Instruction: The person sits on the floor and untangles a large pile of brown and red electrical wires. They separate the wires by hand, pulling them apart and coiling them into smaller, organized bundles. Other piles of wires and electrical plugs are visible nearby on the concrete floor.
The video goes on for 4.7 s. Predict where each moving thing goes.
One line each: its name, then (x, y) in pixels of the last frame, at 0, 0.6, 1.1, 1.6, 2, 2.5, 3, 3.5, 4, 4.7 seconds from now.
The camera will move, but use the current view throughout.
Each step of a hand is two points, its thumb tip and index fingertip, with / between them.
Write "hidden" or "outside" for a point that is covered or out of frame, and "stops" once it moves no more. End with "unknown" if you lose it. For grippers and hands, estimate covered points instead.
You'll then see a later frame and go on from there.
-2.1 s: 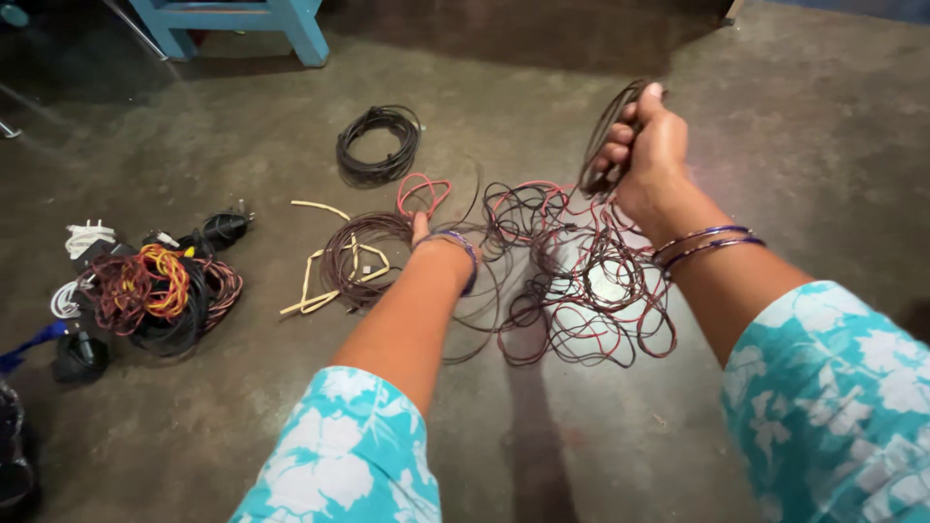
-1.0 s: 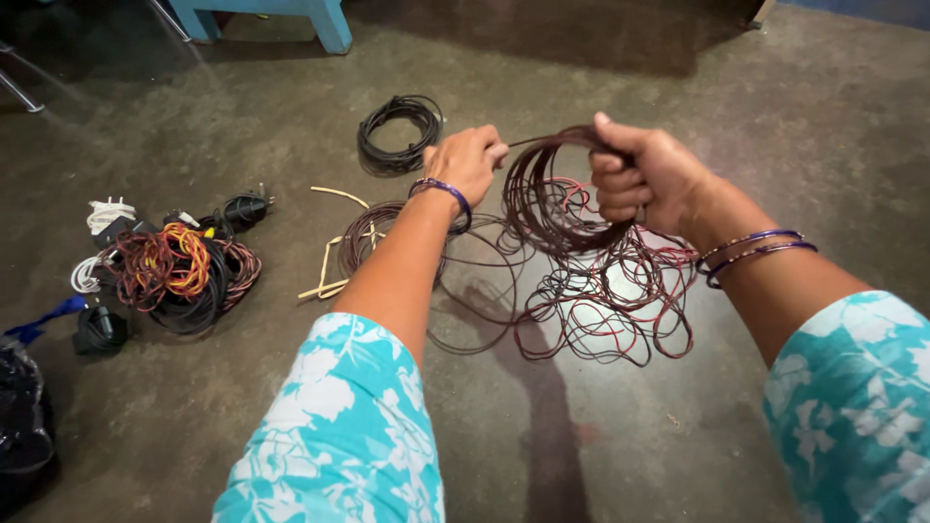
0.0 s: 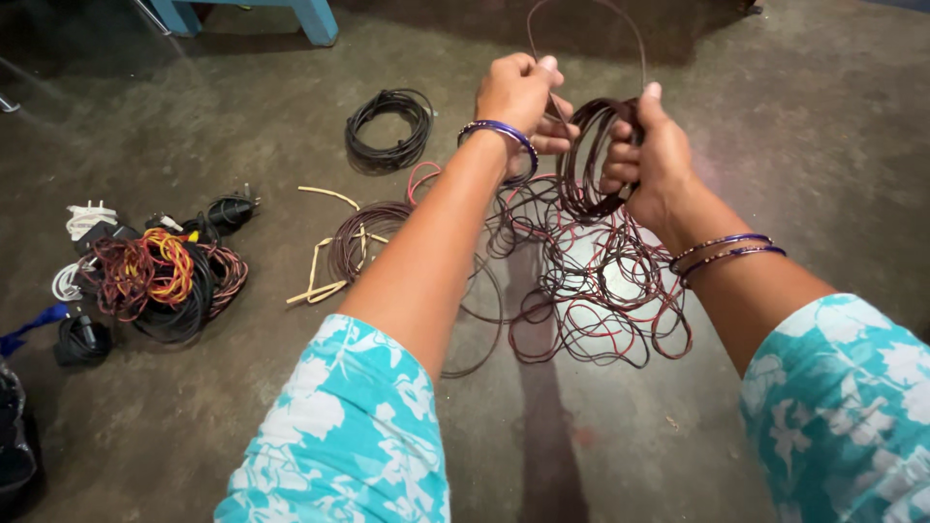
coil of brown wire: (600, 157) (560, 165) (589, 141) (691, 127) (706, 111) (701, 87) (659, 106) (638, 121) (631, 213) (608, 184)
loose coil of brown wire: (378, 247) (385, 255) (378, 240) (385, 223) (410, 243) stops
left hand: (547, 62)/(554, 83) (434, 206)/(429, 206) (425, 245)/(414, 235) (393, 194)/(388, 180) (416, 238)/(419, 230) (458, 233)/(452, 222) (485, 227)/(486, 206) (482, 217)/(475, 215) (450, 225)/(437, 225) (571, 151)/(554, 130)
right hand: (657, 78)/(630, 133) (557, 124)/(565, 153) (602, 96)/(602, 131) (725, 65)/(705, 103) (744, 47)/(724, 93) (763, 31)/(732, 84) (683, 66)/(685, 100) (646, 91)/(660, 108) (593, 197)/(611, 200) (593, 142)/(621, 162)

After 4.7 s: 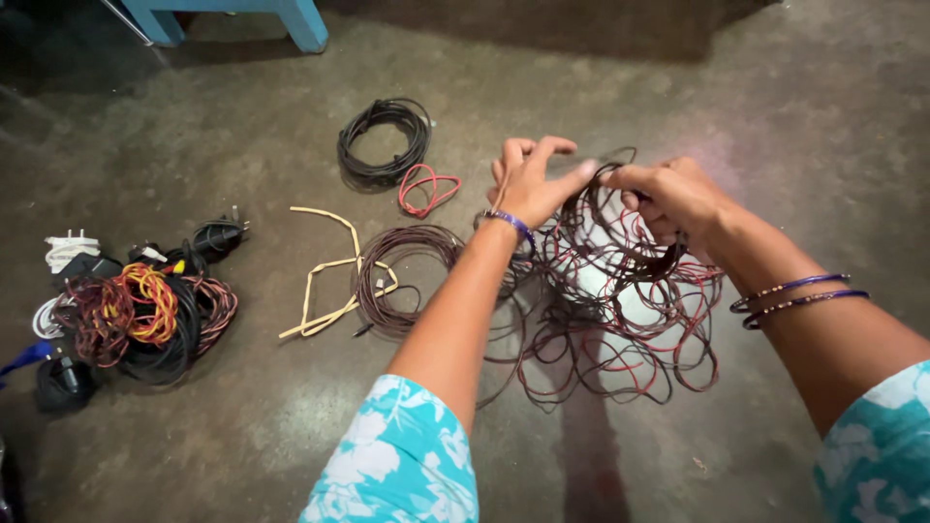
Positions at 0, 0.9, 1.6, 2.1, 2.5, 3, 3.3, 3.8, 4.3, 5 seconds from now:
coil of brown wire: (625, 222) (668, 214) (729, 89) (693, 155) (612, 246) (655, 233) (663, 228) (698, 199) (647, 258) (657, 183)
left hand: (581, 180)/(562, 157) (567, 159)/(565, 176) (533, 145)/(552, 211) (573, 121)/(573, 82) (521, 90)/(521, 75) (518, 264)/(521, 231) (563, 255)/(561, 237) (642, 310)/(634, 323) (624, 206)/(619, 192) (470, 264)/(478, 258)
right hand: (607, 177)/(638, 199) (699, 93)/(747, 165) (879, 17)/(817, 67) (720, 83)/(707, 134) (575, 229)/(595, 238) (642, 164)/(668, 190) (656, 143)/(693, 180) (734, 127)/(723, 175) (629, 198)/(640, 242) (728, 96)/(748, 160)

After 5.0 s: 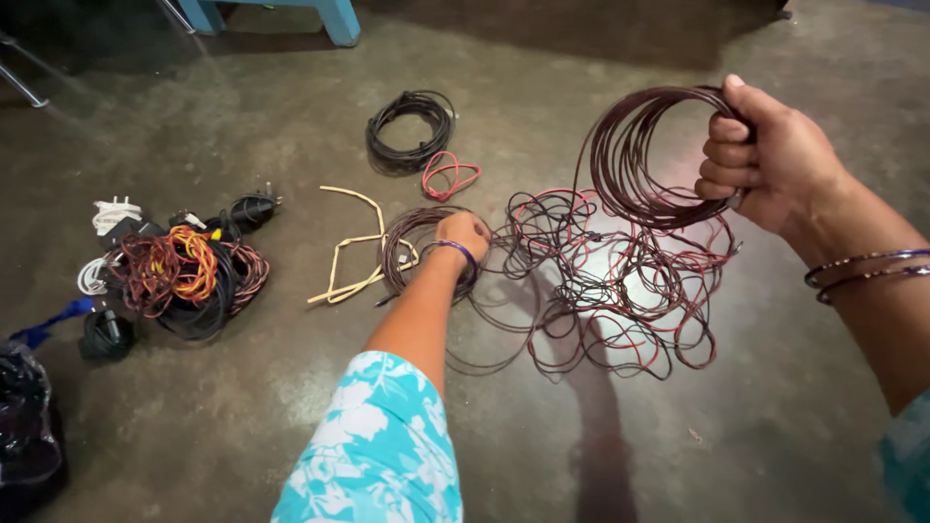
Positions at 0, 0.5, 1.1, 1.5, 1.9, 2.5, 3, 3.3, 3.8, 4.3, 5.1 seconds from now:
coil of brown wire: (666, 157) (695, 164) (662, 193) (610, 237) (598, 240) (555, 178) (604, 168) (635, 144) (669, 105) (666, 134) (631, 103)
loose coil of brown wire: (432, 257) (432, 257) (432, 257) (432, 257) (432, 257) (432, 257) (432, 257) (432, 257) (432, 257) (432, 257) (460, 258)
left hand: (482, 243)/(489, 239) (531, 224)/(530, 219) (547, 197)/(544, 193) (569, 180)/(565, 182) (608, 192)/(616, 200) (546, 138)/(554, 125) (606, 124)/(611, 99) (557, 126)/(554, 113) (501, 300)/(509, 298) (553, 169)/(564, 178) (482, 229)/(506, 206)
right hand: (733, 77)/(749, 135) (761, 93)/(769, 144) (686, 123)/(718, 166) (624, 158)/(667, 192) (627, 143)/(631, 202) (628, 199)/(612, 218) (616, 155)/(613, 159) (682, 62)/(711, 116) (745, 32)/(763, 79) (708, 57)/(715, 108) (681, 33)/(694, 81)

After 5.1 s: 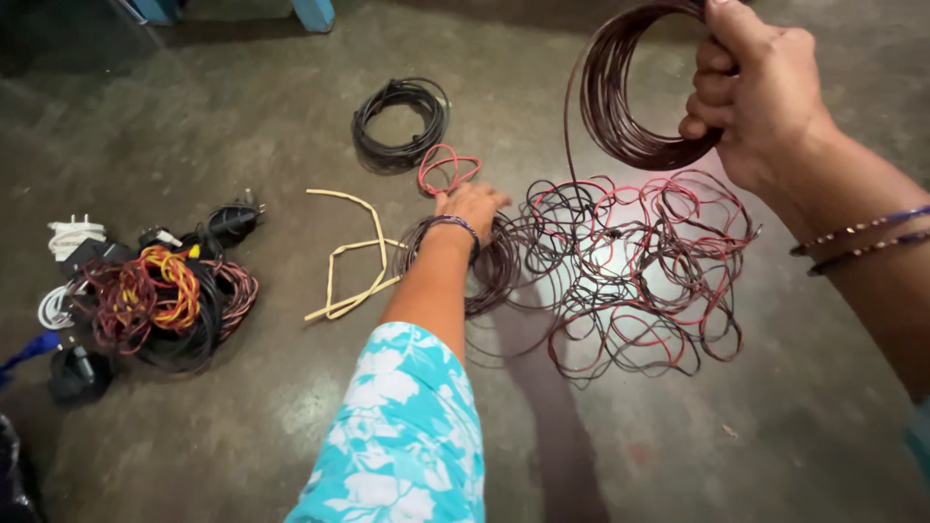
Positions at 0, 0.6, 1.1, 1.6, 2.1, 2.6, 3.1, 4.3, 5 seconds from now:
coil of brown wire: (654, 87) (673, 43) (667, 58) (662, 72) (636, 87) (619, 62) (647, 70) (561, 187) (559, 182)
loose coil of brown wire: (462, 263) (455, 272) (451, 282) (451, 301) (453, 300) (457, 302) (457, 302) (457, 302) (459, 293)
left hand: (483, 230)/(506, 203) (438, 208)/(442, 194) (478, 210)/(492, 185) (464, 243)/(478, 234) (456, 252)/(468, 235) (515, 213)/(524, 164) (541, 183)/(542, 181) (474, 239)/(484, 210) (470, 249)/(476, 230)
right hand: (714, 3)/(729, 59) outside/(777, 14) unknown

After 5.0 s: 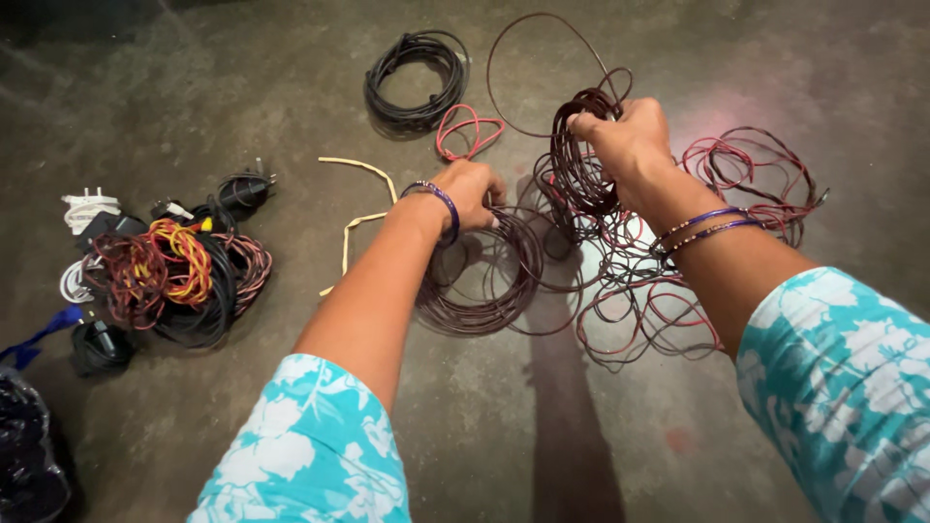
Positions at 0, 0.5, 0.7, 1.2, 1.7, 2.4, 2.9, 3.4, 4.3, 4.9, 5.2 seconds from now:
coil of brown wire: (587, 151) (578, 162) (577, 164) (553, 201) (513, 230) (505, 224) (504, 215) (587, 124) (718, 96) (752, 161) (664, 164)
loose coil of brown wire: (480, 270) (479, 266) (478, 261) (480, 258) (506, 261) stops
left hand: (491, 224)/(498, 204) (508, 206)/(507, 192) (509, 200)/(515, 186) (510, 182)/(512, 188) (526, 171)/(510, 141) (517, 217)/(526, 199) (497, 166)/(493, 171) (560, 81)/(557, 106) (599, 237)/(605, 229) (536, 76)/(546, 76) (639, 103)/(649, 110)
right hand: (573, 121)/(592, 135) (554, 133)/(574, 151) (553, 135)/(572, 152) (529, 117)/(554, 170) (516, 214)/(569, 214) (515, 183)/(568, 208) (562, 192)/(575, 193) (599, 49)/(581, 69) outside/(792, 40) (756, 103)/(753, 145) (703, 94)/(686, 112)

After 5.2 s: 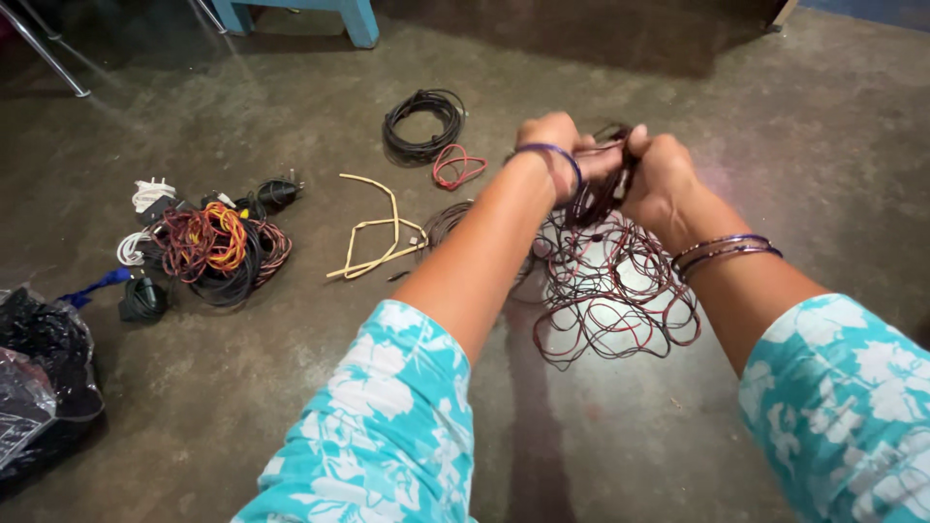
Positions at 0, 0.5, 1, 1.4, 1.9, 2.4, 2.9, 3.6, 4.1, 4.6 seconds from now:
coil of brown wire: (600, 177) (612, 160) (642, 109) (590, 111) (585, 138) (536, 181) (539, 185) (545, 164) (528, 157) (506, 226)
loose coil of brown wire: (477, 247) (477, 247) (470, 243) (474, 237) (484, 241) (490, 242) (488, 241) (482, 256) (476, 262) (465, 287)
left hand: (583, 129)/(591, 136) (558, 160)/(557, 139) (492, 274)/(488, 263) (498, 263)/(491, 249) (487, 194)/(494, 207) (478, 166)/(484, 180) (518, 277)/(517, 263) (473, 213)/(478, 228) (487, 196)/(476, 214) (494, 168)/(480, 158)
right hand: (630, 127)/(616, 138) (648, 103)/(639, 120) (694, 48)/(681, 72) (630, 54)/(622, 83) (576, 111)/(577, 133) (517, 184)/(520, 194) (524, 180)/(529, 182) (538, 139)/(545, 159) (499, 208)/(503, 150) (492, 192)/(523, 212)

